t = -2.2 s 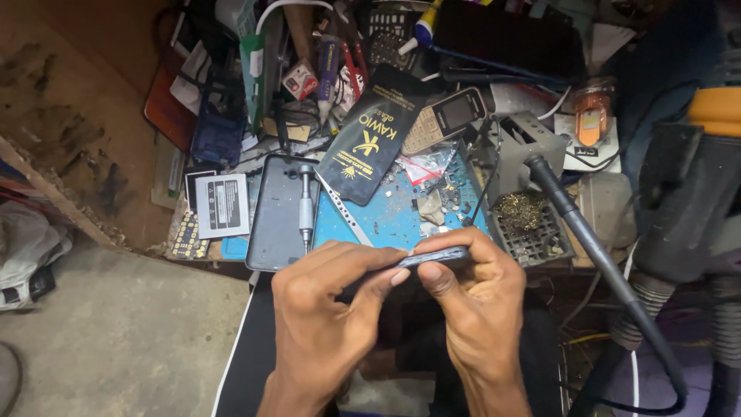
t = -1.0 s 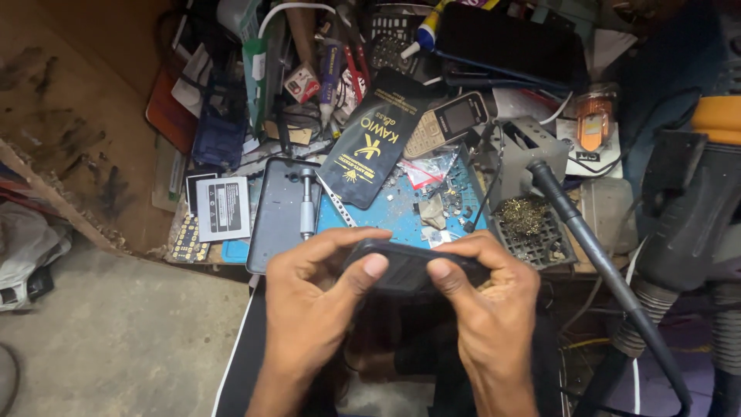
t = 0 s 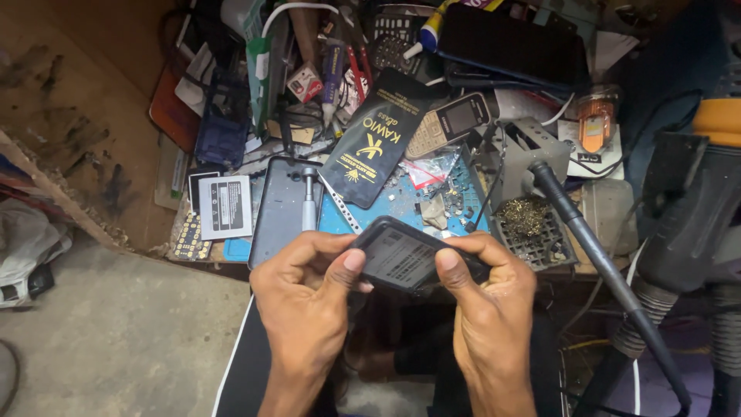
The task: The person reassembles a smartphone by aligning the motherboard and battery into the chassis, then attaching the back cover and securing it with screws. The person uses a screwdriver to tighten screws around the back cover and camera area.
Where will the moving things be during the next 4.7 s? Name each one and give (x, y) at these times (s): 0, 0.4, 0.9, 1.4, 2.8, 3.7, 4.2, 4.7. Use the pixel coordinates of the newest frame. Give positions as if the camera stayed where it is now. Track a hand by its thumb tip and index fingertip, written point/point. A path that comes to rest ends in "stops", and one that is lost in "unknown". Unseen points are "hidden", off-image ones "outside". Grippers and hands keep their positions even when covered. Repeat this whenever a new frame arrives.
black smartphone with exposed back: (408, 257) (395, 249) (378, 241) (386, 231) (396, 241) (408, 283) (415, 303) (413, 293)
left hand: (360, 249)/(358, 241) (328, 236)/(342, 228) (332, 238)/(343, 243) (374, 256)/(365, 243) (331, 239)/(338, 217) (378, 281)/(372, 278) (407, 307)/(394, 284) (404, 302)/(393, 277)
right hand: (439, 255)/(442, 245) (465, 235)/(430, 230) (444, 237)/(410, 230) (410, 259)/(407, 247) (445, 240)/(434, 227) (425, 283)/(408, 267) (427, 303)/(418, 289) (432, 297)/(415, 276)

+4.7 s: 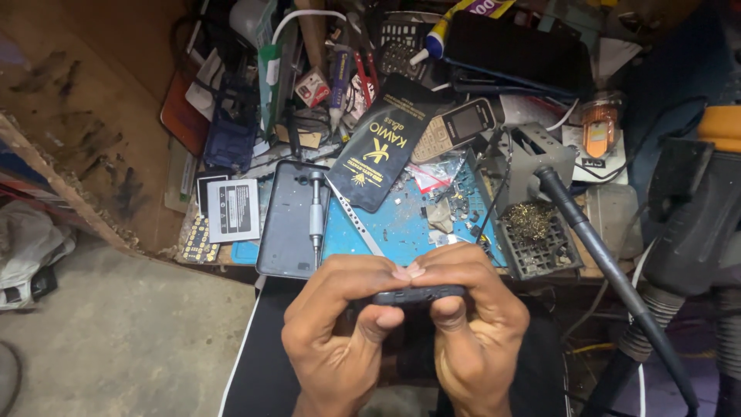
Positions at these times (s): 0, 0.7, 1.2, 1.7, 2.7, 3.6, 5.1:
black smartphone with exposed back: (417, 295) (395, 291) (398, 284) (395, 281) (382, 269) (411, 269) (404, 274)
left hand: (408, 304)/(398, 280) (396, 285)/(377, 283) (370, 280)/(354, 276) (384, 275)/(376, 269) (359, 271)/(347, 264) (393, 281)/(381, 246) (424, 271)/(418, 261)
right hand: (436, 299)/(418, 279) (403, 293)/(398, 273) (422, 285)/(409, 265) (416, 287)/(415, 274) (436, 280)/(429, 249) (425, 267)/(418, 268) (430, 269)/(419, 264)

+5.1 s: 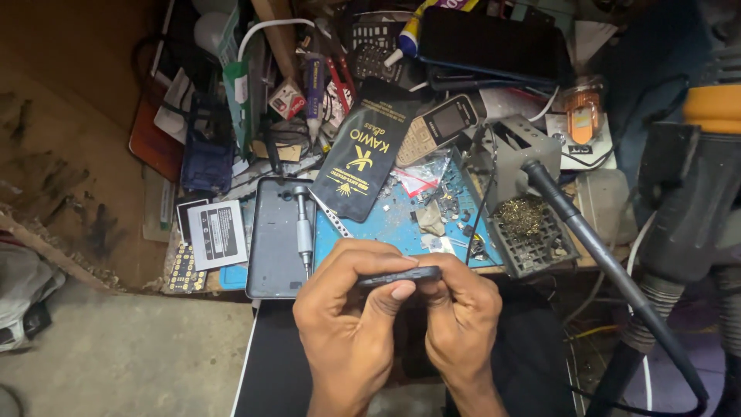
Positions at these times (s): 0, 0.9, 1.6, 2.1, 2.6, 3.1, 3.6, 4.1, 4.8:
black smartphone with exposed back: (396, 278) (378, 280) (384, 292) (389, 286) (390, 268) (400, 275) (410, 287) (399, 273) (382, 265)
left hand: (414, 275)/(407, 265) (352, 266)/(353, 263) (397, 289)/(360, 281) (359, 275)/(362, 270) (322, 258)/(334, 256) (405, 274)/(385, 261) (402, 275)/(393, 274) (392, 268)/(377, 263) (356, 258)/(342, 256)
right hand: (421, 270)/(411, 266) (394, 283)/(406, 263) (401, 293)/(412, 279) (402, 291)/(415, 275) (419, 275)/(423, 250) (414, 284)/(421, 256) (411, 288)/(419, 280) (421, 279)/(407, 258) (427, 275)/(414, 234)

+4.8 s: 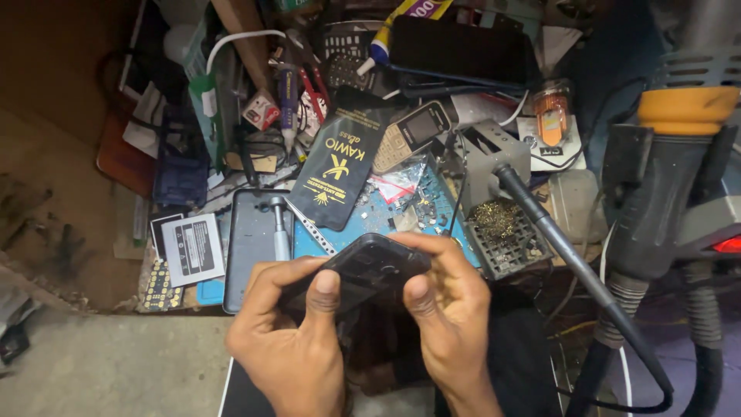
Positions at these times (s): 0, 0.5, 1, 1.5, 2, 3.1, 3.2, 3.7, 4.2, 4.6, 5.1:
black smartphone with exposed back: (365, 273) (385, 289) (346, 280) (351, 293) (294, 290) (247, 359) (275, 366) (301, 375) (293, 373) (332, 377) (348, 373)
silver precision screwdriver: (281, 241) (281, 241) (281, 241) (281, 241) (281, 241) (281, 241) (281, 241) (280, 224) (278, 207) (416, 280) (332, 211)
left hand: (338, 267)/(324, 265) (381, 290)/(370, 277) (291, 274)/(312, 262) (332, 284)/(326, 283) (223, 278)/(227, 270) (138, 357)/(190, 268) (174, 365)/(233, 275) (223, 361)/(283, 297) (217, 358)/(271, 294) (268, 349)/(318, 298) (296, 342)/(337, 300)
right hand: (409, 281)/(396, 240) (395, 285)/(397, 278) (366, 288)/(366, 273) (360, 302)/(364, 278) (353, 298)/(349, 286) (384, 284)/(362, 308) (404, 261)/(387, 272) (283, 243)/(295, 206) (295, 217)/(302, 175) (446, 258)/(425, 207) (337, 240)/(356, 224)

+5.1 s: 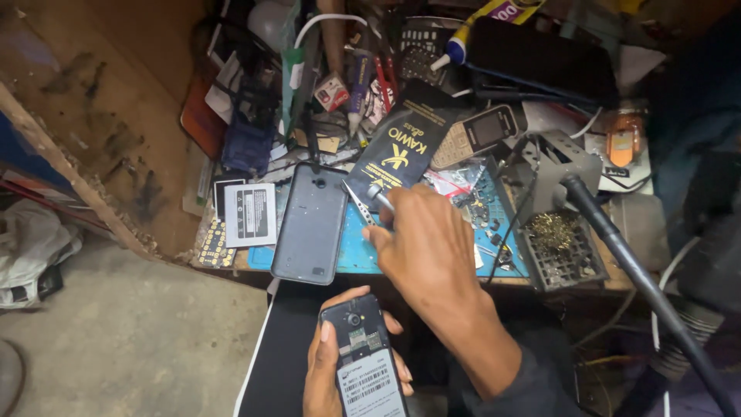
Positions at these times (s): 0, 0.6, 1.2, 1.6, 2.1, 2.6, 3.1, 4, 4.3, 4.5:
black smartphone with exposed back: (364, 364) (375, 371) (380, 376) (355, 380) (361, 355) (393, 338) (392, 352) (399, 371) (408, 373) (412, 373)
silver precision screwdriver: (383, 200) (420, 156) (558, 345) (530, 396) (551, 389) (569, 334) (583, 357) (589, 370) (599, 375) (599, 377)
perforated metal tweezers: (364, 211) (377, 178) (341, 190) stops
dark gray phone back cover: (310, 224) (310, 224) (335, 242) (330, 249) stops
left hand: (319, 324)/(362, 291) (332, 328)/(373, 298) (336, 339)/(378, 303) (303, 350)/(348, 310) (297, 326)/(353, 271) (351, 289)/(389, 250) (353, 321)/(381, 284) (375, 344)/(391, 307) (386, 345)/(397, 309) (413, 351)/(379, 298)
right hand: (373, 232)/(394, 219) (380, 168)/(385, 180) (664, 313)/(525, 307) (512, 405)/(498, 373) (524, 381)/(528, 365) (536, 325)/(553, 309) (552, 347)/(571, 333) (560, 361)/(581, 351) (573, 366)/(592, 356) (588, 378)/(593, 360)

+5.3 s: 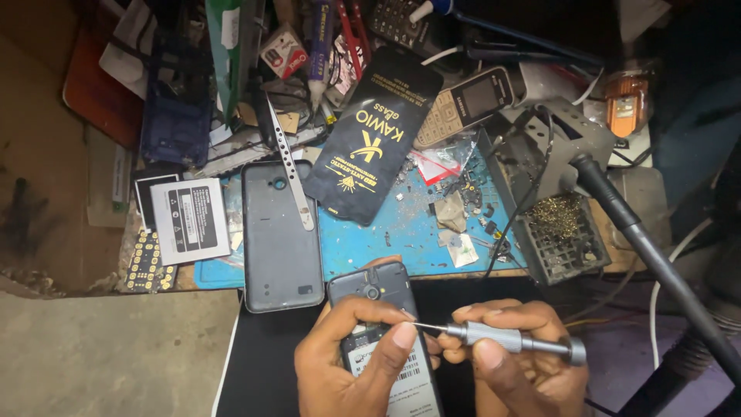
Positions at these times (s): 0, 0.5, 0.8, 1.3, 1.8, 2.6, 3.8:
black smartphone with exposed back: (383, 345) (390, 351) (391, 352) (381, 350) (380, 349) (373, 344) (364, 337)
silver precision screwdriver: (501, 338) (495, 342) (537, 350) (507, 364) (502, 365) (508, 334) (481, 305)
left hand: (408, 328)/(402, 328) (419, 335)/(416, 343) (402, 328)/(411, 349) (402, 330)/(402, 340) (405, 327)/(405, 333) (373, 310)/(366, 263) (363, 307)/(352, 253)
right hand: (491, 349)/(493, 322) (463, 343)/(455, 330) (607, 347)/(515, 328) (481, 367)/(482, 336) (473, 369)/(473, 337) (489, 340)/(483, 310) (449, 299)/(456, 277)

